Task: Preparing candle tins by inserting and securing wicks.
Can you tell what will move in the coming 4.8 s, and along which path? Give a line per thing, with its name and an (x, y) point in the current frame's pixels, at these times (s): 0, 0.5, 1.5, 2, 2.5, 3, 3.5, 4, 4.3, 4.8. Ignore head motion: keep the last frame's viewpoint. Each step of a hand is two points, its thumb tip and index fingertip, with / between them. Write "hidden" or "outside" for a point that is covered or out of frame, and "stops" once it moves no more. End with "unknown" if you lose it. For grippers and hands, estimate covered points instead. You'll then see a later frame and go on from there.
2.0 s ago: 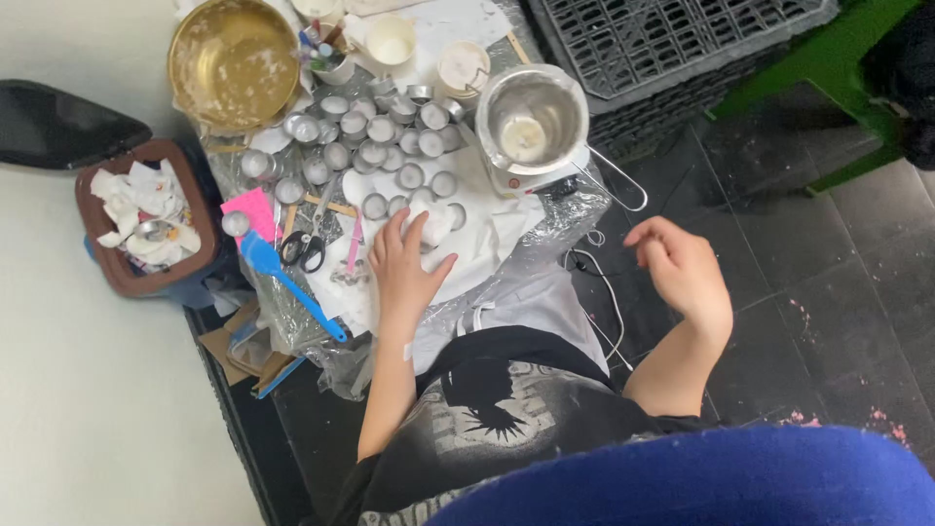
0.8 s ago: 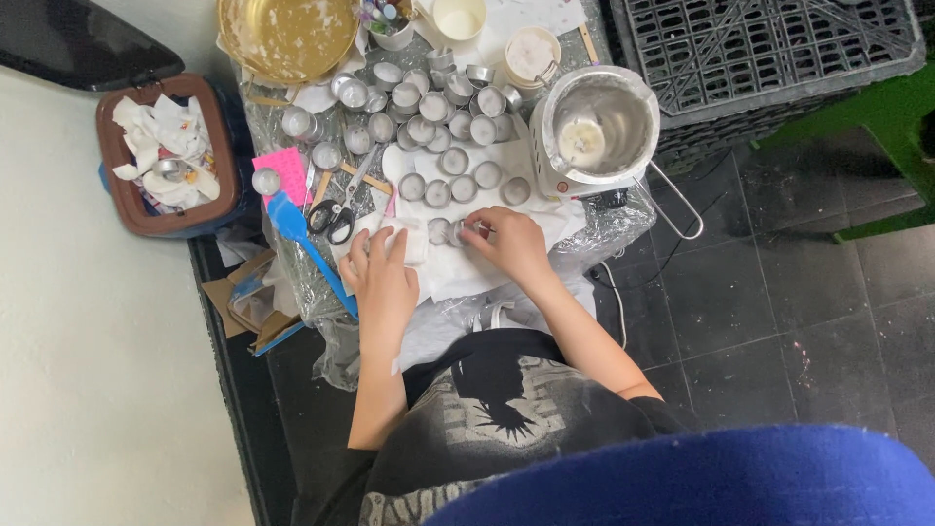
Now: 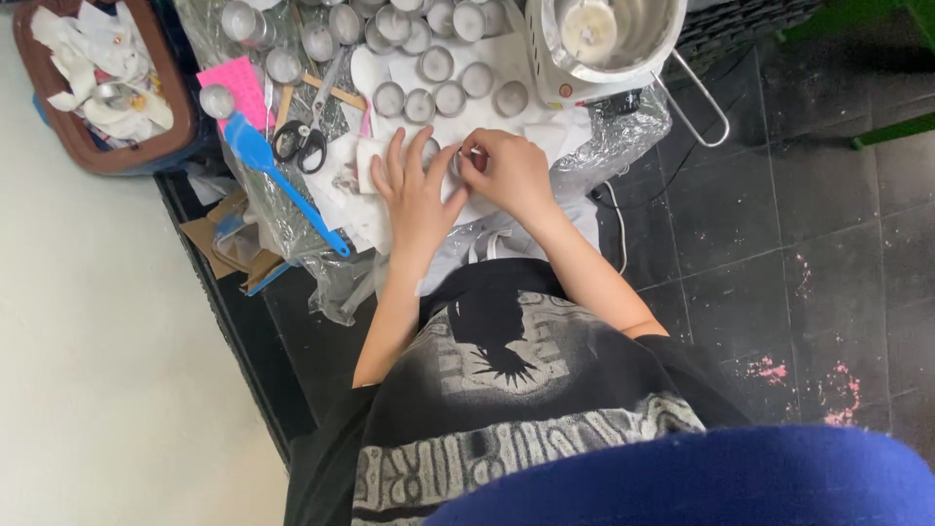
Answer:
aluminium tealight tin: (427, 152) (397, 123) (460, 139) (475, 135) (475, 147) (482, 153) (462, 150) (460, 148) (463, 147) (445, 142)
aluminium tealight tin: (462, 161) (472, 100) (482, 107) stops
left hand: (466, 189)/(454, 149) (418, 142)/(411, 108) (472, 162)/(419, 109) (484, 161)/(424, 103) (490, 164)/(465, 125) (498, 175)/(473, 136) (482, 173)/(452, 125) (479, 171)/(466, 123) (479, 171)/(466, 124) (459, 163)/(435, 112)
right hand: (463, 161)/(468, 154) (469, 105)/(472, 100) (479, 157)/(471, 118) (494, 140)/(483, 114) (495, 137)/(495, 124) (499, 141)/(499, 129) outside (480, 150)/(475, 131) (489, 142)/(483, 130) outside

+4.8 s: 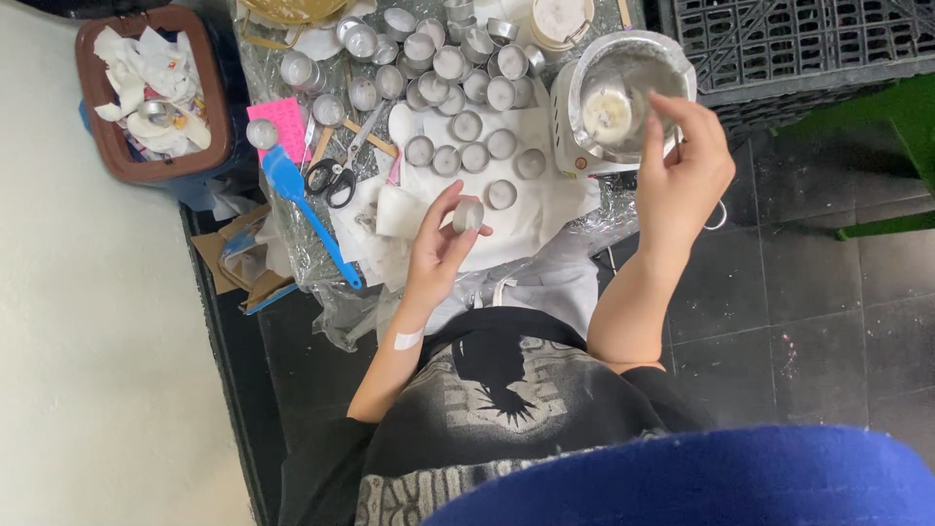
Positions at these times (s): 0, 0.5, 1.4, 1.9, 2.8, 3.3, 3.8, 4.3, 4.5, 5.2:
aluminium tealight tin: (467, 215) (466, 214) (453, 202) stops
aluminium tealight tin: (419, 150) (419, 150) (419, 150) (419, 150) (420, 156) (476, 192) (470, 195) (463, 202) (463, 201) (416, 159)
left hand: (475, 233)/(462, 187) (480, 232)/(455, 205) (479, 223)/(467, 188) (481, 227)/(480, 199) (426, 177)/(419, 172) (473, 218)/(463, 202) (463, 215)/(458, 202) (467, 210)/(459, 206) (467, 212)/(460, 203) (417, 163)/(412, 158)
right hand: (649, 119)/(655, 105) (547, 193)/(566, 194) (493, 211)/(490, 191) (489, 208)/(498, 200) (502, 202)/(502, 190) (493, 205)/(480, 192) (481, 212)/(474, 191) (479, 211)/(475, 199) (479, 211)/(472, 202) (507, 195)/(505, 182)

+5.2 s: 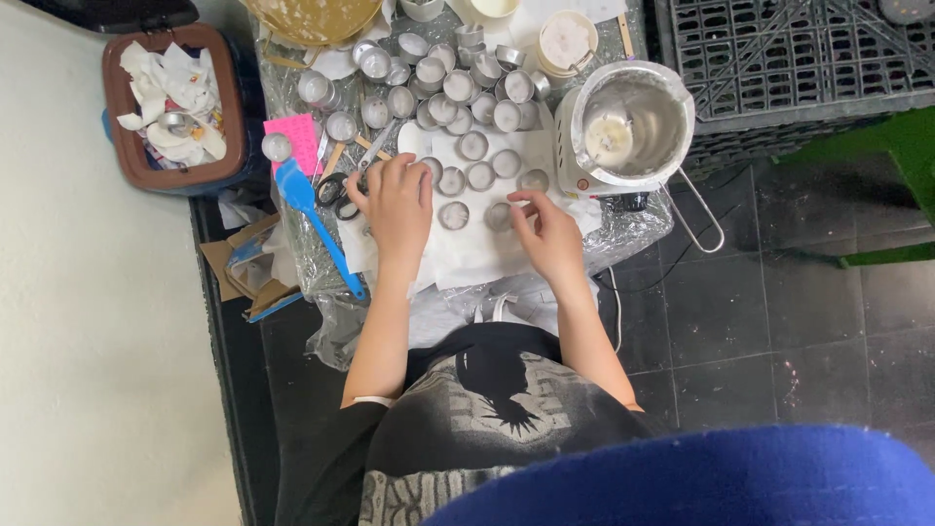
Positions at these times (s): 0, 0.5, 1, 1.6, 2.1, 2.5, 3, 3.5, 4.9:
aluminium tealight tin: (454, 215) (454, 215) (459, 231) (460, 231) (468, 221) (473, 223) (479, 225) (456, 225) (473, 228)
aluminium tealight tin: (498, 216) (508, 218) (518, 215) (515, 216) (507, 208) stops
aluminium tealight tin: (430, 171) (436, 170) (460, 182) (449, 177) stops
aluminium tealight tin: (451, 181) (457, 187) (472, 207) stops
left hand: (428, 176)/(423, 171) (433, 176)/(430, 170) (462, 207)/(452, 178) (466, 249)/(453, 224) (471, 235)/(462, 205) (475, 238)/(467, 210) (478, 241)/(469, 211) (463, 241)/(448, 212) (407, 161)/(398, 141)
right hand: (514, 209)/(512, 197) (501, 219)/(502, 213) (506, 207)/(507, 201) (507, 213)/(505, 207) (479, 230)/(477, 218) (480, 230)/(483, 220) (484, 232)/(490, 226) (519, 229)/(524, 212) (528, 236)/(501, 210)

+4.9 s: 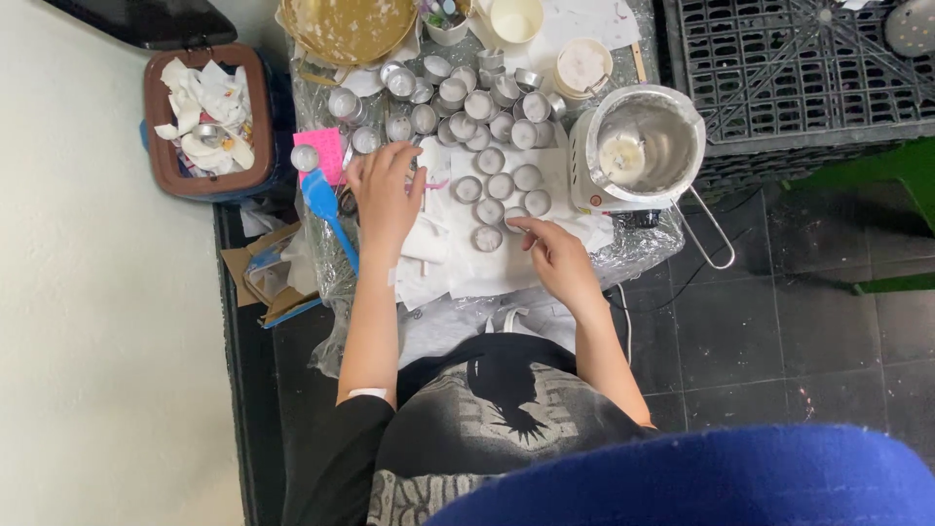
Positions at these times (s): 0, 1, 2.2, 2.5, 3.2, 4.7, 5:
aluminium tealight tin: hidden (503, 218) (501, 222) (501, 215) (496, 225) (490, 234) (487, 230)
left hand: (424, 172)/(417, 153) (513, 239)/(497, 204) (490, 224)/(485, 219) (479, 219)/(476, 216) (498, 246)/(490, 207) (489, 255)/(477, 216) (472, 246)/(474, 202)
right hand: (539, 247)/(514, 220) (516, 219)/(504, 204) (516, 227)/(517, 216) (509, 233)/(519, 216) (512, 242)/(515, 231) (675, 156)/(681, 150) (662, 165)/(663, 141)

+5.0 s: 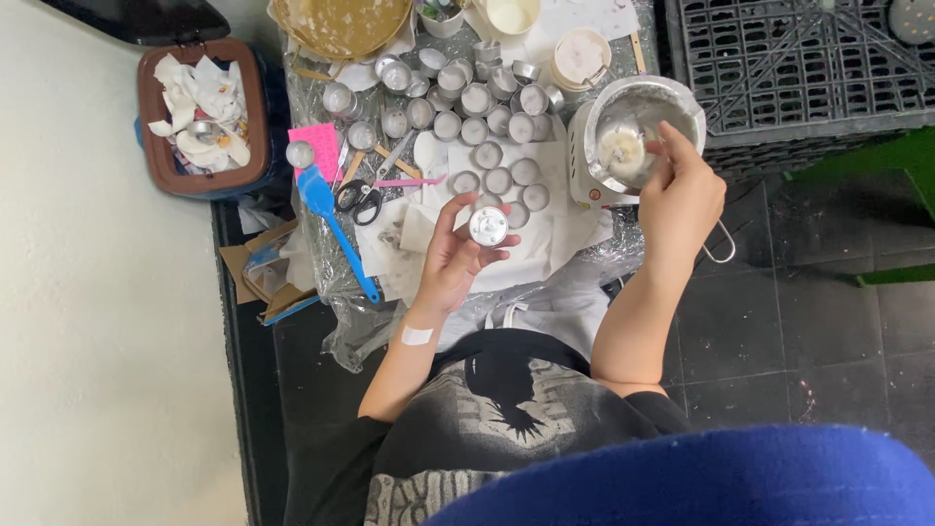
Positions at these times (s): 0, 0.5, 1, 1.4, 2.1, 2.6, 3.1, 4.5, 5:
aluminium tealight tin: (488, 225) (477, 218) (482, 229) (482, 223) (487, 216) (495, 217) (503, 221) (490, 254) (485, 270)
left hand: (473, 241)/(474, 196) (454, 221)/(472, 198) (455, 219)/(492, 224) (472, 225)/(497, 216) (467, 213)/(500, 215) (487, 210)/(505, 215) (495, 206)/(502, 227) (515, 271)/(496, 241) (463, 276)/(512, 242)
right hand: (665, 157)/(665, 133) (541, 211)/(537, 198) (505, 245)/(504, 238) (503, 242)/(505, 233) (509, 236)/(512, 229) (514, 230)/(512, 223) (520, 228)/(518, 222) (671, 145)/(662, 145) (645, 153)/(659, 168)

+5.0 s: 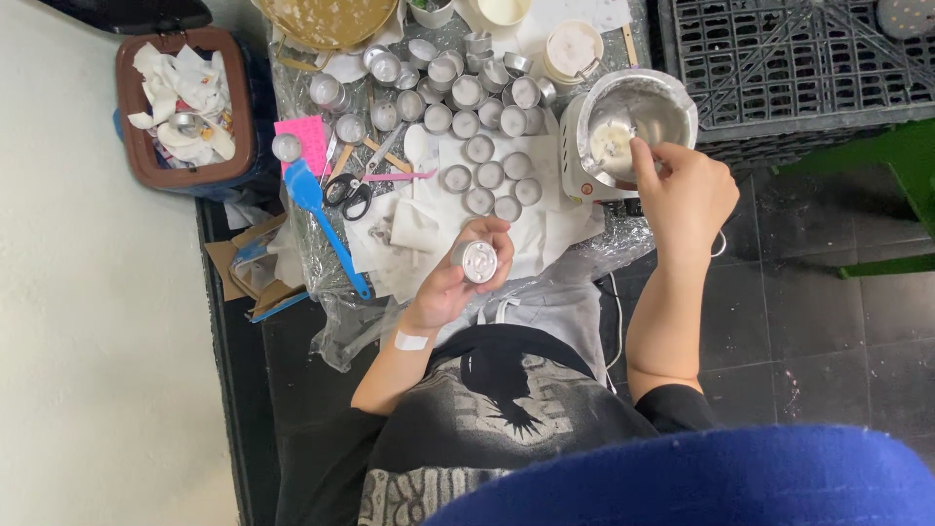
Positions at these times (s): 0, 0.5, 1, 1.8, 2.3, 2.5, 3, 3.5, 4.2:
aluminium tealight tin: (478, 262) (491, 258) (495, 252) (499, 240) (501, 245) (502, 245) (500, 248) (498, 246) (479, 223)
left hand: (456, 268)/(505, 233) (470, 268)/(499, 235) (476, 265)/(509, 228) (497, 260)/(505, 218) (515, 273)/(513, 225) (516, 272)/(514, 226) (517, 271)/(516, 230) (515, 268)/(515, 228) (488, 244)/(486, 201)
right hand: (638, 142)/(652, 157) (647, 157)/(635, 157) (533, 250)/(536, 243) (514, 254)/(514, 247) (530, 240)/(532, 234) (533, 240)/(533, 232) (530, 244)/(528, 236) (527, 244)/(526, 237) (626, 148)/(655, 146)

